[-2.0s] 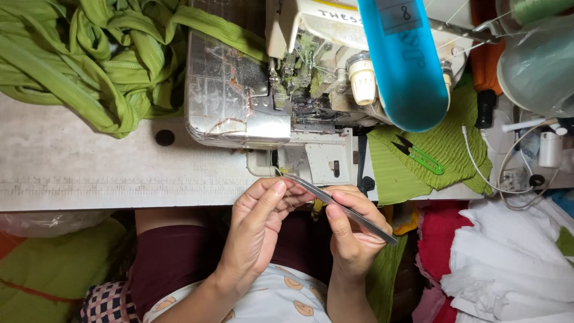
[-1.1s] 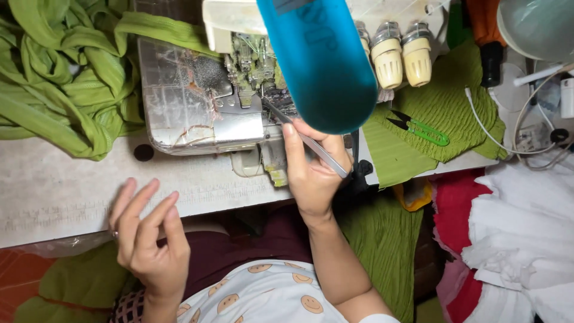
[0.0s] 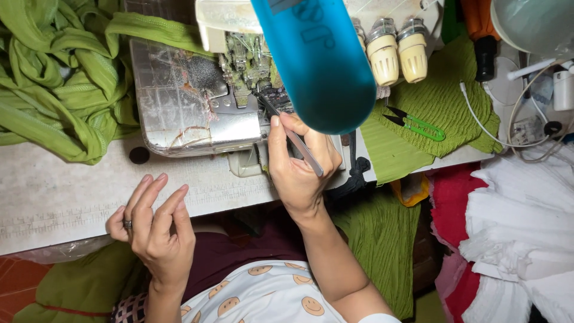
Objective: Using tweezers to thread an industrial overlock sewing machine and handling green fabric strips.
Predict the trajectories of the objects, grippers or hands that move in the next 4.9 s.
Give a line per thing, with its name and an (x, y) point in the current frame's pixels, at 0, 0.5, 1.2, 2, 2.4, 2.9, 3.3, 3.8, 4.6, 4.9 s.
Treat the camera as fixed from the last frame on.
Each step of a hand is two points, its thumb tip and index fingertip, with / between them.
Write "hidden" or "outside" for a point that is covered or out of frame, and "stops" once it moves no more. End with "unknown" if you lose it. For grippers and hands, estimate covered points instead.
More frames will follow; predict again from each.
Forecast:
metal tweezers: (291, 135) (292, 135) (291, 136) (289, 134) (287, 135) (287, 134) (340, 223) (302, 136) (286, 158) (293, 154)
light green sewing thread: hidden hidden hidden hidden hidden hidden hidden (222, 197) (211, 181) (212, 181)
left hand: (176, 191)/(188, 190) (177, 190)/(187, 190) (176, 190)/(187, 190) (171, 191)/(186, 189) (170, 192)/(185, 188) (172, 191)/(185, 188) (283, 208)/(250, 166) (221, 227)/(227, 219) (218, 213)/(222, 209) (220, 213)/(222, 210)
right hand: (279, 117)/(283, 118) (278, 117)/(283, 115) (276, 118)/(282, 118) (274, 116)/(279, 116) (275, 116)/(279, 119) (275, 117)/(278, 121) (328, 217)/(338, 218) (273, 118)/(275, 123) (273, 139)/(262, 129) (287, 135)/(271, 124)

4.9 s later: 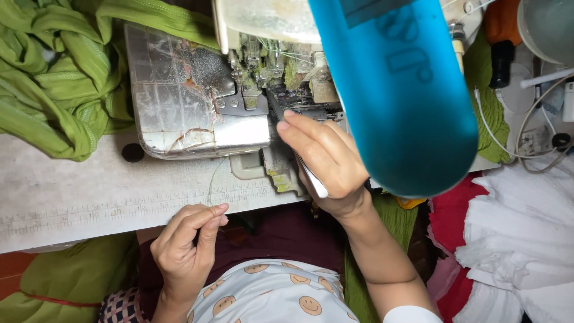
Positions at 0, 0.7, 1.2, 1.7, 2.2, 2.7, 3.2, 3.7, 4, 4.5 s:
metal tweezers: (303, 161) (300, 146) (305, 154) (293, 138) (297, 147) (309, 144) (399, 176) (490, 208) hidden hidden
light green sewing thread: (212, 181) (212, 181) (213, 181) (210, 182) (213, 181) (214, 182) (213, 184) (234, 231) (253, 233) (280, 218)
left hand: (219, 216)/(221, 213) (218, 215)/(223, 211) (219, 216)/(223, 212) (218, 217)/(222, 217) (219, 216)/(222, 214) (220, 216)/(223, 210) (217, 217)/(222, 213) (249, 270)/(258, 258) (268, 293)/(275, 278) (299, 295)/(311, 285)
right hand: (299, 141)/(280, 127) (291, 133)/(280, 120) (284, 129)/(284, 131) (278, 119)/(277, 113) (278, 127)/(280, 123) (283, 126)/(287, 122) (294, 143)/(293, 139) (446, 174)/(432, 166) (453, 17)/(438, 48) (438, 29)/(421, 29)

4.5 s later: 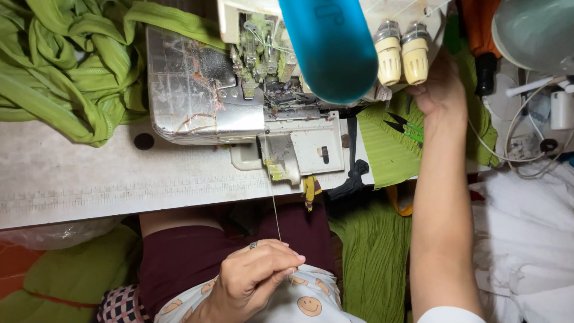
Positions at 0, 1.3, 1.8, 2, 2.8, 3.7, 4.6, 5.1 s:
metal tweezers: hidden (323, 120) (331, 150) (327, 127) (311, 121) (331, 173) (379, 177) (344, 230)
light green sewing thread: (274, 199) (269, 207) (259, 192) (261, 192) (253, 193) (275, 223) (297, 210) hidden
left hand: (289, 269)/(301, 262) (292, 279)/(301, 268) (284, 262)/(296, 256) (288, 264)/(300, 257) (276, 258)/(287, 253) (284, 297)/(298, 279) (316, 260)/(317, 257) (286, 239)/(305, 209)
right hand: (420, 37)/(405, 37) (301, 113)/(307, 114) (296, 133)/(295, 128) (304, 115)/(310, 118) (294, 111)/(302, 114) (314, 172)/(298, 171) (340, 174)/(315, 189) (303, 239)/(306, 249)

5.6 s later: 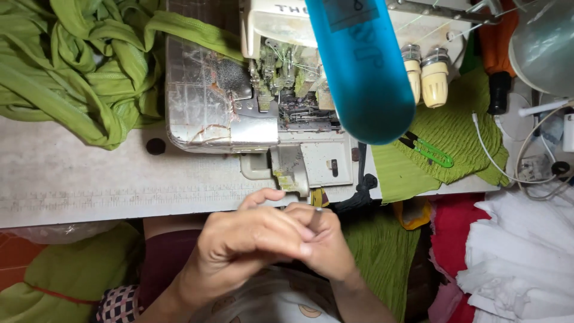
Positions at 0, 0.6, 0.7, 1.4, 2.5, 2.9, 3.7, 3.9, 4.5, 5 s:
metal tweezers: (316, 220) (335, 204) (332, 208) (327, 211) (360, 211) (354, 199) (339, 198) (357, 187) (327, 136) (321, 141)
light green sewing thread: hidden (283, 164) (284, 163) (266, 160) (291, 168) (291, 162) (284, 164) (275, 168) (247, 182) (248, 179)
left hand: (284, 251)/(302, 257) (281, 206)/(305, 195) (279, 208)/(294, 199) (273, 206)/(293, 181) (294, 200)/(291, 208) (284, 180)/(289, 184) (282, 179)/(287, 183) (295, 196)/(276, 147) (219, 174)/(225, 170) (222, 172)/(226, 169)
right hand: (274, 239)/(276, 236) (324, 192)/(292, 223) (300, 204)/(289, 227) (300, 209)/(285, 230) (434, 205)/(361, 188) (345, 200)/(350, 186) (327, 196)/(333, 185) (337, 181)/(348, 176) (306, 122)/(321, 120) (302, 118)/(310, 126)

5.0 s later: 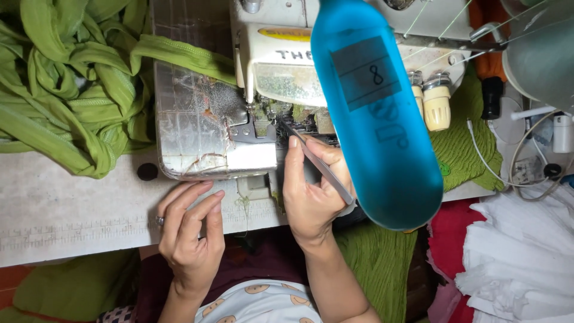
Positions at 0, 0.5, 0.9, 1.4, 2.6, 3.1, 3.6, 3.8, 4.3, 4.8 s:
metal tweezers: (318, 162) (313, 162) (311, 163) (314, 163) (315, 163) (317, 163) (314, 161) (317, 163) (344, 190) (385, 252)
left hand: (215, 197)/(220, 193) (214, 198)/(218, 194) (214, 198)/(218, 195) (215, 197)/(219, 194) (213, 199)/(218, 195) (213, 199)/(218, 195) (213, 199)/(218, 195) (213, 199)/(218, 195) (220, 215)/(219, 209) (293, 273)/(304, 263)
right hand: (297, 139)/(306, 148) (292, 139)/(305, 148) (291, 139)/(300, 152) (293, 139)/(302, 152) (293, 141)/(301, 152) (294, 138)/(304, 149) (291, 138)/(302, 148) (294, 140)/(307, 151) (312, 162)/(320, 168) (373, 253)/(392, 248)

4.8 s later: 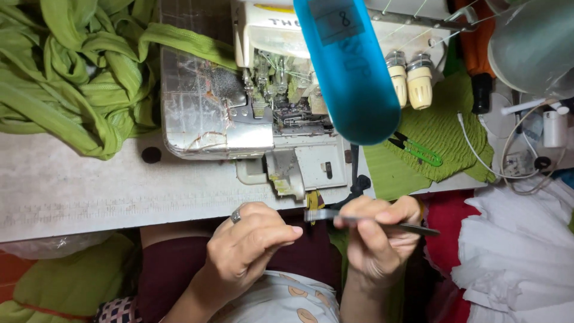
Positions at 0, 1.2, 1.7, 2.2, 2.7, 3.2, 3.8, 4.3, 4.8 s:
metal tweezers: (375, 223) (361, 152) (394, 174) (355, 193) (387, 212) (365, 313) (404, 165) (337, 244) (329, 239)
green thread snips: (417, 150) (417, 150) (417, 150) (417, 150) (417, 150) (417, 150) (410, 146) (321, 227) (308, 221)
light green sewing thread: hidden hidden hidden hidden (303, 234) (311, 256) (282, 205) (258, 163) (256, 163)
left hand: (288, 237)/(298, 229) (258, 186)/(253, 164) (289, 243)/(315, 232) unknown
right hand: (364, 224)/(381, 218) (339, 151)/(353, 137) (367, 184)/(366, 179) (304, 211)/(291, 214) (343, 219)/(319, 205) (359, 292)/(340, 294) (409, 158)/(411, 138) (310, 243)/(321, 224) (297, 230)/(308, 225)

